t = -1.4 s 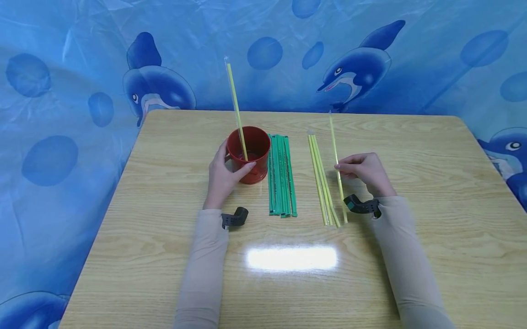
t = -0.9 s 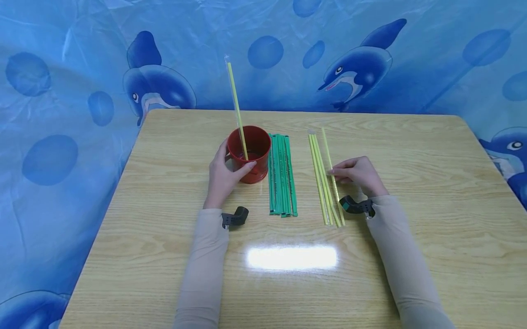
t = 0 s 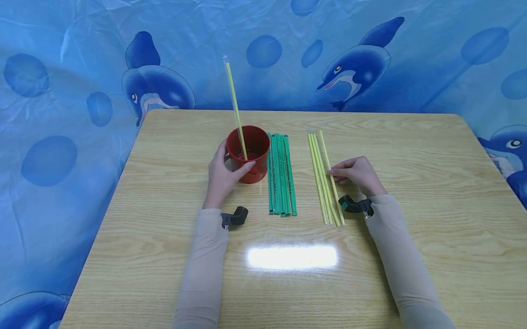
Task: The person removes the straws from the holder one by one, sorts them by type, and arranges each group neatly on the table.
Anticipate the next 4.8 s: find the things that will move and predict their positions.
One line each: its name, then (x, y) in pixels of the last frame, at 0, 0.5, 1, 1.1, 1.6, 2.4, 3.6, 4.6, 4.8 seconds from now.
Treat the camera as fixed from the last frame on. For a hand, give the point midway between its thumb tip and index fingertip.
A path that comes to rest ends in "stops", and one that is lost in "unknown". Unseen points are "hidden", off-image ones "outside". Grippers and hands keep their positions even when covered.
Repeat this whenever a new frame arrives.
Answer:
right hand: (335, 171) (336, 170) (336, 169) (335, 168) (317, 153) (284, 133) (240, 123) (242, 122) (244, 121)

